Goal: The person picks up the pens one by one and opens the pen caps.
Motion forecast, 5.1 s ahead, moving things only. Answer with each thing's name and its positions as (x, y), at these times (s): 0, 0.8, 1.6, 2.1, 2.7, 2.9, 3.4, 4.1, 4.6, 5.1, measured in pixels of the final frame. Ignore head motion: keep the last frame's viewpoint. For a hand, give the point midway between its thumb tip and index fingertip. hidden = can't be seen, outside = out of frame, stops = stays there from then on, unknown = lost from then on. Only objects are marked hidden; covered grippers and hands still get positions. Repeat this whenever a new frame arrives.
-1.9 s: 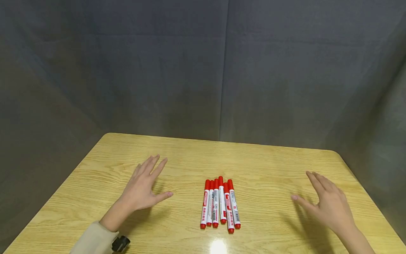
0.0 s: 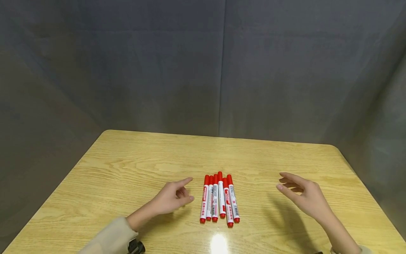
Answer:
white marker with red end: (204, 202) (204, 202) (203, 199) (202, 196) (203, 188) (204, 187) (206, 183) (209, 181) (211, 182) (215, 185)
red marker cap: (207, 180) (207, 180) (207, 178) (206, 176) (206, 165) (208, 163) (210, 158) (215, 156) (218, 156) (223, 160)
left hand: (195, 184) (203, 189) (205, 193) (203, 191) (204, 185) (205, 184) (206, 181) (209, 179) (211, 180) (215, 182)
right hand: (275, 177) (271, 175) (272, 176) (272, 176) (268, 175) (267, 175) (258, 168) (247, 153) (236, 150) (225, 153)

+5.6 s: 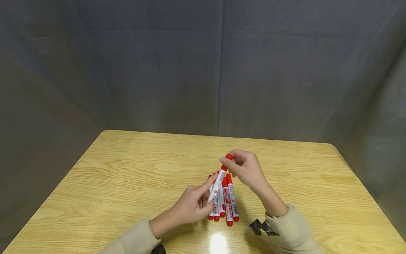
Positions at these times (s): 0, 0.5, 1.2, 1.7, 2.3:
white marker with red end: (216, 186) (215, 188) (218, 189) (205, 204) (201, 191)
red marker cap: (227, 162) (230, 164) (235, 167) (282, 150) (279, 158)
left hand: (216, 183) (218, 182) (221, 185) (209, 198) (204, 188)
right hand: (222, 160) (225, 161) (231, 163) (275, 143) (275, 154)

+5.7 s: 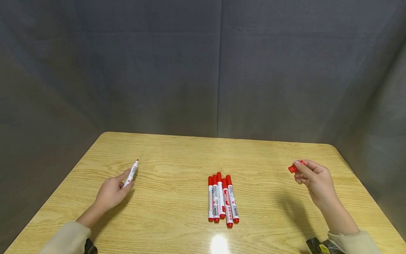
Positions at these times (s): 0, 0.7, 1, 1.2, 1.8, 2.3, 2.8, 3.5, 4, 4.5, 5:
white marker with red end: (130, 176) (133, 179) (133, 182) (134, 182) stops
red marker cap: (294, 168) (296, 168) (297, 168) (297, 169) (300, 170) (298, 171) (296, 173) (292, 176) (290, 179) (284, 179) (284, 179)
left hand: (138, 173) (140, 175) (140, 177) (141, 178) (138, 177) (138, 173) (141, 171) (144, 171) (144, 170) (145, 170) (158, 172)
right hand: (290, 162) (291, 162) (292, 163) (292, 164) (294, 164) (292, 166) (290, 167) (287, 168) (283, 172) (283, 174) (286, 172)

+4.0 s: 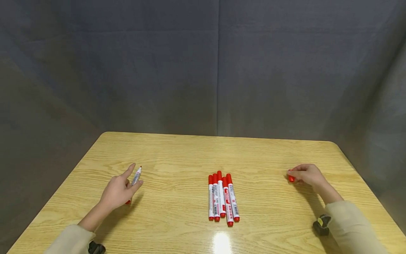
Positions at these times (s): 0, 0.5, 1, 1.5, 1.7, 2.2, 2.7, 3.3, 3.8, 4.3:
left hand: (144, 170) (145, 169) (158, 171) (172, 173) (177, 175) (191, 181) (202, 191) (209, 193) stops

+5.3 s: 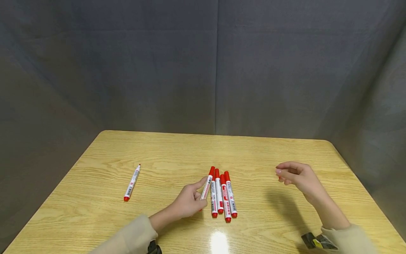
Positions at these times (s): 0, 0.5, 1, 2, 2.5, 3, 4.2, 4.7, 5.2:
white marker with red end: (206, 189) (211, 189) (216, 189) (217, 191) (217, 187) (216, 183) (219, 183) (221, 181) hidden
red marker cap: (212, 171) (219, 167) (225, 166) (229, 171) (230, 168) (231, 164) (236, 166) (241, 164) hidden
left hand: (208, 185) (213, 184) (217, 186) (220, 185) (220, 182) (220, 180) (222, 180) (224, 178) unknown
right hand: (272, 167) (257, 161) (232, 161) (227, 165) (229, 162) (230, 159) (234, 161) (239, 159) unknown

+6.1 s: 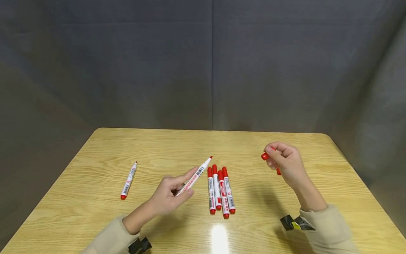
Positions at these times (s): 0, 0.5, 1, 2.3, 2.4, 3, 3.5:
white marker with red end: hidden (185, 176) (176, 173) (145, 168) (143, 168) (128, 170) (117, 171)
red marker cap: hidden (265, 161) (268, 163) (272, 165) (272, 165) (274, 166) (275, 167)

